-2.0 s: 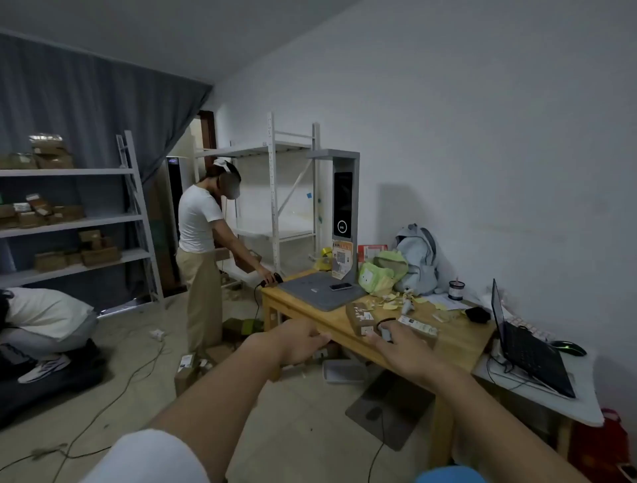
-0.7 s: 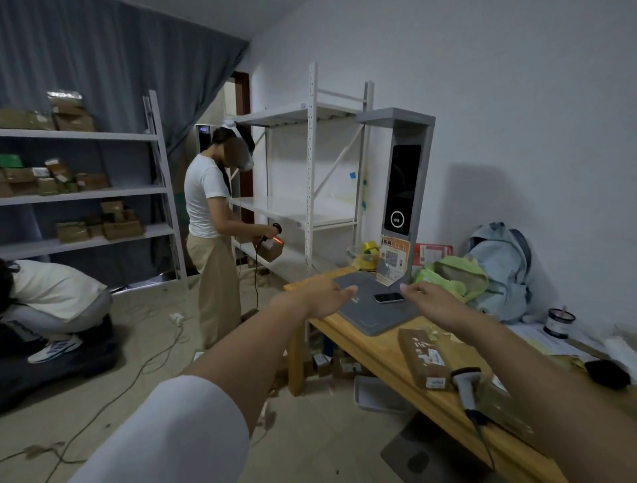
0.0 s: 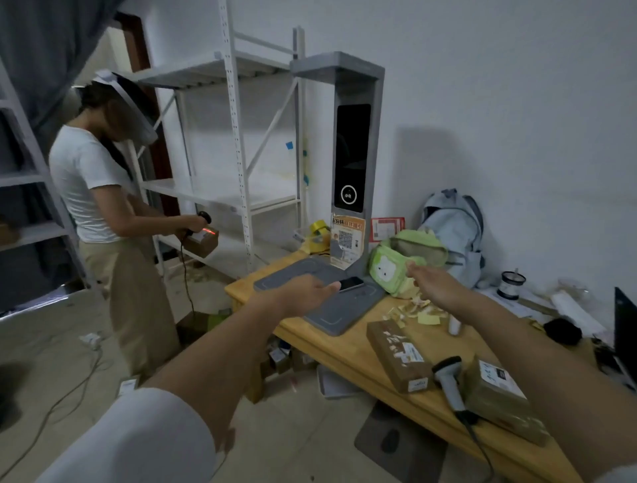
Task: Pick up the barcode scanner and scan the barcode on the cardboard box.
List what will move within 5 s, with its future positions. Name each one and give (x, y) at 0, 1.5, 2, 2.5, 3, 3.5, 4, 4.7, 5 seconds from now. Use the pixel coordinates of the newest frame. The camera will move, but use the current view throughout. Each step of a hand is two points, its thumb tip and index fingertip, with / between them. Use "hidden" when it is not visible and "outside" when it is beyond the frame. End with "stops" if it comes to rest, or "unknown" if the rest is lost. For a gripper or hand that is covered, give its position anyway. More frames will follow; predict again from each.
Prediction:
handheld barcode scanner: (450, 379) (450, 379) (448, 379) (445, 359) (424, 318) (422, 310) (424, 310) stops
long brown cardboard box: (398, 355) (398, 355) (398, 352) (397, 345) (394, 342) (397, 346) (397, 348) (401, 348) (405, 350)
left hand: (340, 281)/(321, 295) (387, 296)/(382, 301) (386, 332)/(385, 335) (389, 341)/(387, 318) (393, 332)/(385, 318) (384, 348)/(383, 319) (386, 349)/(385, 321) (386, 350)/(390, 321) (393, 348)/(396, 321)
right hand: (407, 258)/(407, 281) (436, 306)/(441, 314) (439, 373)/(451, 380) (436, 362)/(440, 363) (430, 324)/(433, 322) (429, 315)/(432, 311) (432, 311)/(431, 310) (430, 310)/(429, 313) (435, 313)/(434, 315)

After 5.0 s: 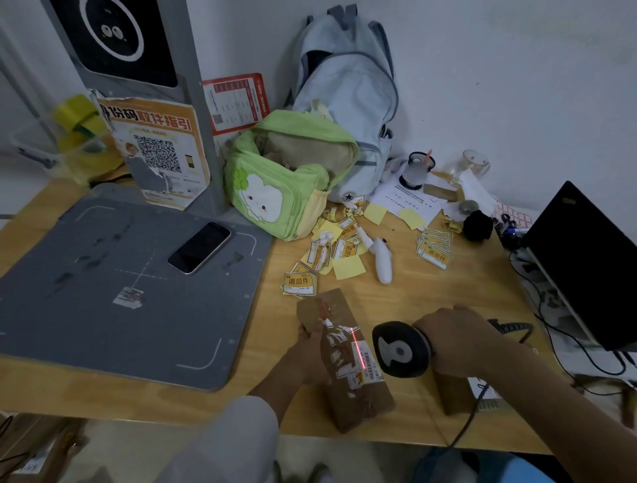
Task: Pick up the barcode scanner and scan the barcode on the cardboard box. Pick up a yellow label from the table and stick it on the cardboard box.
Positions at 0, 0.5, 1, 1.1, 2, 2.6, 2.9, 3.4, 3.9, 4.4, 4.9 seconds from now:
handheld barcode scanner: (408, 349) (422, 356) (417, 357) (415, 357) (413, 349) (410, 367) (407, 356) stops
long brown cardboard box: (345, 359) (346, 357) (345, 353) (344, 353) (346, 354) (343, 355) (340, 337) stops
left hand: (334, 377)/(318, 312) (339, 385)/(320, 311) (339, 385)/(326, 312) (339, 385)/(326, 312) (336, 381)/(323, 308) (332, 379)/(327, 315) (335, 299)/(334, 294) (334, 227)/(340, 233) (384, 220)/(388, 225) (411, 231)/(412, 234) (420, 239)/(421, 242)
right hand: (422, 344)/(416, 340) (436, 357)/(435, 350) (439, 359)/(443, 360) (438, 357)/(442, 361) (419, 370)/(422, 342) (401, 375)/(414, 376) (426, 331)/(430, 337) (452, 263)/(445, 265) (495, 259)/(489, 258) (472, 251)/(467, 249) (446, 262)/(442, 263)

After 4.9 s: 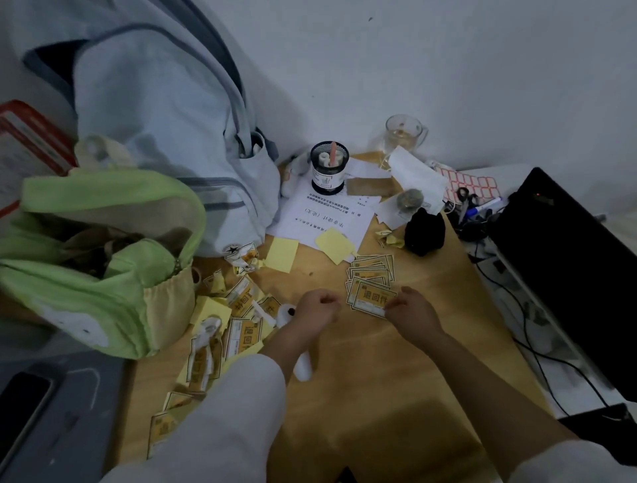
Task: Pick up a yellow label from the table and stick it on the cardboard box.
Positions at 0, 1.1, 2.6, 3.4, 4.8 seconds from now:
yellow printed label: (374, 299) (311, 274) outside hidden outside
left hand: (337, 302)/(343, 299) (282, 274)/(267, 242) unknown
right hand: (387, 313)/(384, 311) (325, 281)/(324, 276) unknown

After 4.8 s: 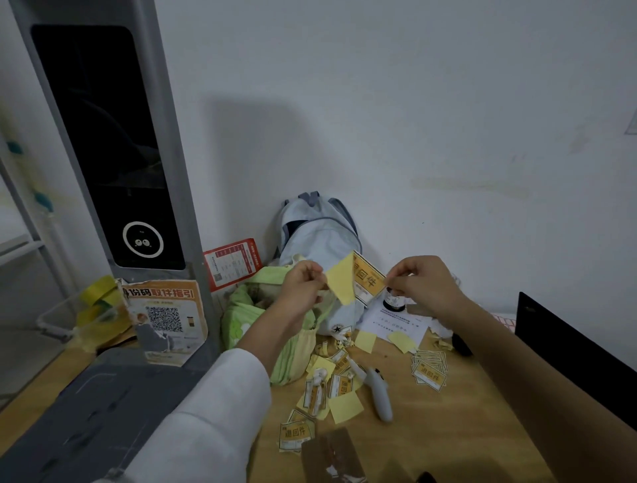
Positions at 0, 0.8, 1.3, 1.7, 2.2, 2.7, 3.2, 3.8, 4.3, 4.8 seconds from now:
long brown cardboard box: (334, 463) (334, 463) (334, 463) (334, 463) (334, 463) (334, 463) (334, 463) outside (348, 394) (377, 222)
yellow printed label: (367, 278) (375, 286) (358, 280) (357, 291) (342, 329) (333, 411) (335, 465) (336, 474) (342, 359) (382, 191)
pale yellow label backing paper: (341, 279) (344, 330) (358, 404) stops
left hand: (322, 278)/(325, 274) (322, 283)/(337, 279) (342, 279)/(342, 285) (340, 297)/(335, 297) (323, 333)/(322, 335) (323, 429)/(316, 422) (320, 480)/(320, 478) (327, 481)/(316, 480) (331, 357)/(325, 360) (363, 185)/(354, 176)
right hand: (390, 282)/(387, 283) (389, 285)/(390, 287) (372, 285)/(381, 275) (369, 297)/(375, 289) (354, 327)/(364, 323) (351, 419)/(358, 387) (347, 456)/(350, 445) (346, 461)/(357, 482) (352, 354)/(359, 376) (398, 191)/(398, 205)

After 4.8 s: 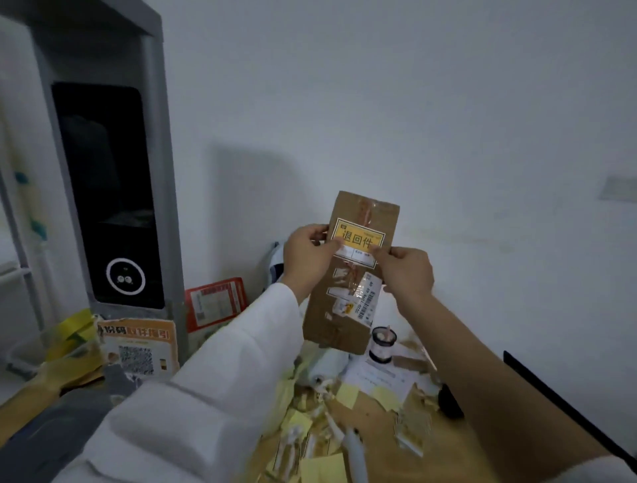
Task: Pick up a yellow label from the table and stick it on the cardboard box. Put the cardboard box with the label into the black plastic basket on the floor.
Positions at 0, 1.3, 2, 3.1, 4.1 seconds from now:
left hand: (339, 237)/(332, 227) outside unknown

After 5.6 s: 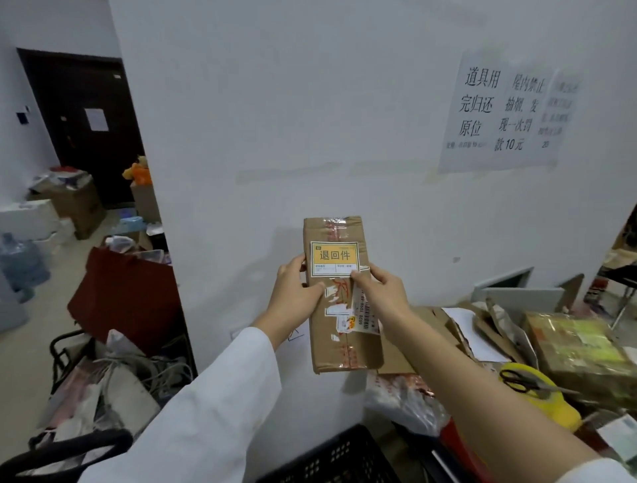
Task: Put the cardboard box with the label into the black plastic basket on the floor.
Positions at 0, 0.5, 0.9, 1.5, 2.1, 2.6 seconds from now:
long brown cardboard box: (341, 294) (336, 324) (335, 365) (333, 448) outside outside
yellow printed label: (334, 259) (333, 300) (332, 348) (329, 431) outside outside
left hand: (323, 281)/(316, 252) (328, 321)/(321, 293) (330, 366)/(321, 339) (333, 449)/(327, 427) outside outside
right hand: (355, 268)/(350, 259) (349, 310)/(351, 313) (345, 357)/(350, 353) (334, 448)/(343, 435) outside outside

